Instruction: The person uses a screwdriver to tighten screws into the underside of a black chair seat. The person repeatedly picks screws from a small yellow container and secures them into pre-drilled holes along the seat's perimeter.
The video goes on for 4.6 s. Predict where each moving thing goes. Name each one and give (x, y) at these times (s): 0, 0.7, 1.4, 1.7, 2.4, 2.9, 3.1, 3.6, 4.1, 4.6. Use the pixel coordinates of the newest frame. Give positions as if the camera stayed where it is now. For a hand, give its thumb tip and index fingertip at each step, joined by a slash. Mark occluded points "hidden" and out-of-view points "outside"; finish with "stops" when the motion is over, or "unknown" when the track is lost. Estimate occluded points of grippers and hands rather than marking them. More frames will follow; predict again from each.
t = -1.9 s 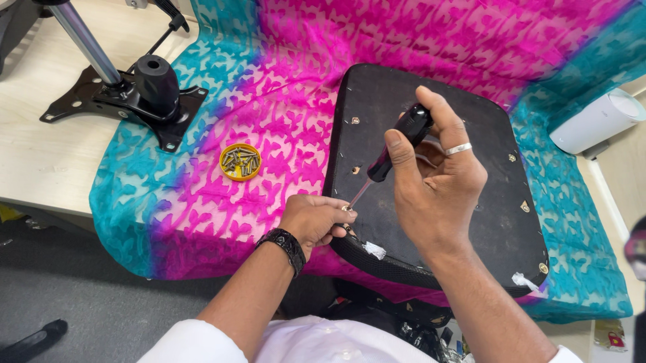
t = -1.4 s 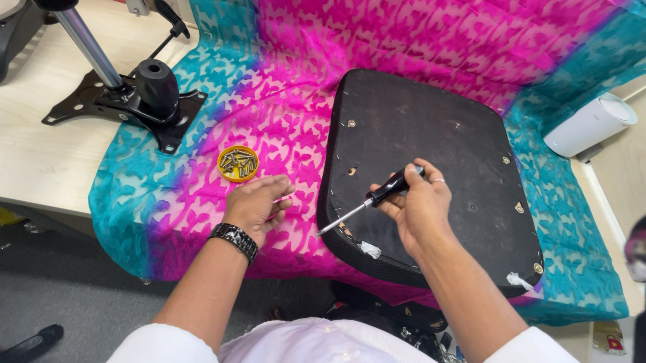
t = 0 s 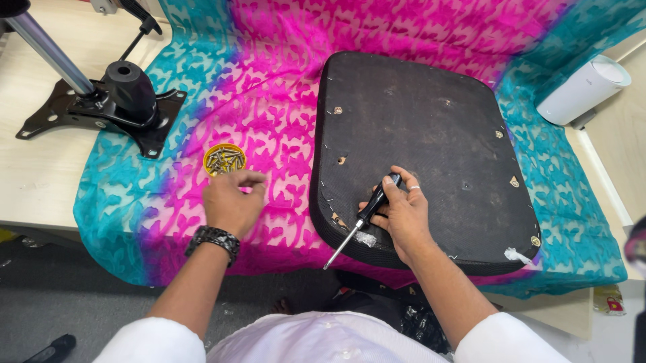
black-handled screwdriver: (364, 217) (356, 204) (391, 125) (380, 85) (321, 72) (335, 46) (340, 48) (335, 46) (345, 29) (341, 39)
small metal screw: hidden hidden (337, 156) (334, 141) (325, 106) (319, 80) (326, 83) (318, 82) (329, 66) (335, 67)
left hand: (259, 186)/(261, 177) (326, 219)/(331, 226) (337, 156)/(337, 158) (336, 125)/(337, 128) (319, 126)/(314, 106) (321, 123)/(327, 119) (325, 126)/(330, 125) (327, 135)/(332, 124) (331, 123)/(330, 105) (338, 116)/(314, 81)
right hand: (386, 177)/(392, 169) (385, 182)/(397, 179) (406, 110)/(449, 89) (392, 76)/(433, 48) (323, 83)/(343, 46) (334, 41)/(349, 4) (333, 22)/(348, 3) (337, 19)/outside (341, 2)/outside (331, 18)/outside

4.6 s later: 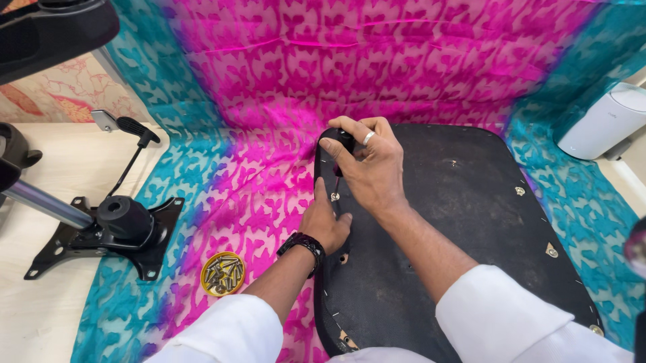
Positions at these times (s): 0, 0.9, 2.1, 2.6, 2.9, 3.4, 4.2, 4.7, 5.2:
black-handled screwdriver: (338, 164) (330, 148) (321, 150) (324, 161) (320, 156) (327, 150) (325, 152) (329, 152) (331, 158)
left hand: (345, 218)/(313, 179) (328, 197)/(325, 191) stops
right hand: (323, 144)/(332, 120) (326, 135)/(325, 109) (304, 145)/(314, 121) (306, 141)/(315, 119) (313, 134)/(312, 111) (319, 136)/(324, 111) (322, 133)/(323, 106) (323, 135)/(326, 110) (322, 135)/(332, 113)

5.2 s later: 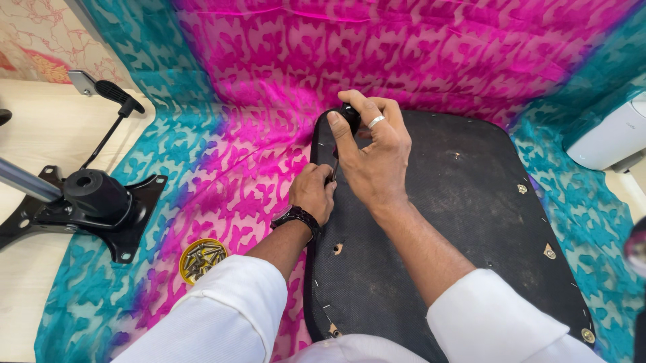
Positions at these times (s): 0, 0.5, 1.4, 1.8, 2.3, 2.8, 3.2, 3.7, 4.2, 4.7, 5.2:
right hand: (333, 116)/(344, 93) (332, 112)/(342, 89) (344, 105)/(345, 84) (347, 106)/(351, 88) (353, 107)/(357, 87) (343, 108)/(353, 82) (338, 106)/(350, 81) (327, 123)/(343, 91) (336, 116)/(349, 90) (332, 114)/(343, 87) (341, 109)/(345, 82)

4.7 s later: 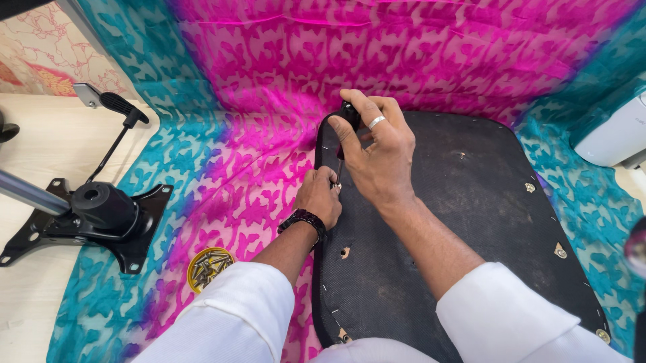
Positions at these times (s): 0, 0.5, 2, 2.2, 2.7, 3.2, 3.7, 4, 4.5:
right hand: (332, 120)/(343, 92) (342, 114)/(345, 86) (344, 114)/(347, 88) (332, 118)/(339, 94) (336, 116)/(340, 96) (343, 120)/(353, 97) (352, 110)/(362, 85) (344, 116)/(355, 96) (343, 116)/(351, 91)

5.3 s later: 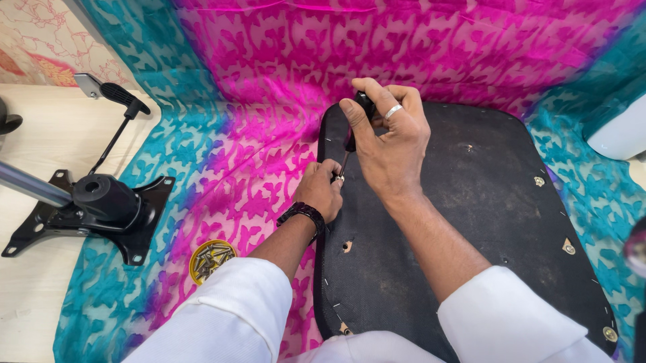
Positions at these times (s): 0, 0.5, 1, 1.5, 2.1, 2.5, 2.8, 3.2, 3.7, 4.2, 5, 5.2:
black-handled screwdriver: (352, 135) (357, 127) (362, 127) (356, 130) (356, 130) (352, 129) (351, 129) (350, 132) (350, 130) (350, 131) stops
right hand: (345, 104)/(355, 80) (361, 94)/(366, 64) (372, 95)/(377, 67) (358, 101)/(364, 76) (364, 106)/(368, 73) (357, 110)/(360, 73) (356, 108)/(361, 75) (349, 109)/(356, 79) (356, 109)/(359, 76) (335, 116)/(350, 85) (355, 106)/(368, 79) (356, 102)/(364, 76)

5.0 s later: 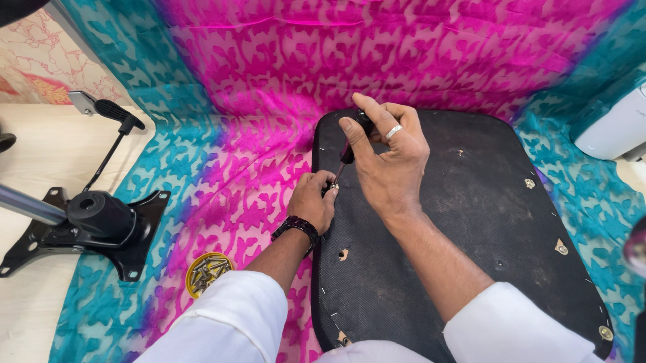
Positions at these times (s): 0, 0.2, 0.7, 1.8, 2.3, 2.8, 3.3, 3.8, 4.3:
right hand: (345, 120)/(357, 94) (346, 117)/(353, 90) (335, 123)/(349, 99) (336, 120)/(347, 96) (349, 120)/(353, 94) (334, 122)/(345, 100) (341, 115)/(346, 90) (345, 113)/(347, 88) (329, 117)/(340, 93)

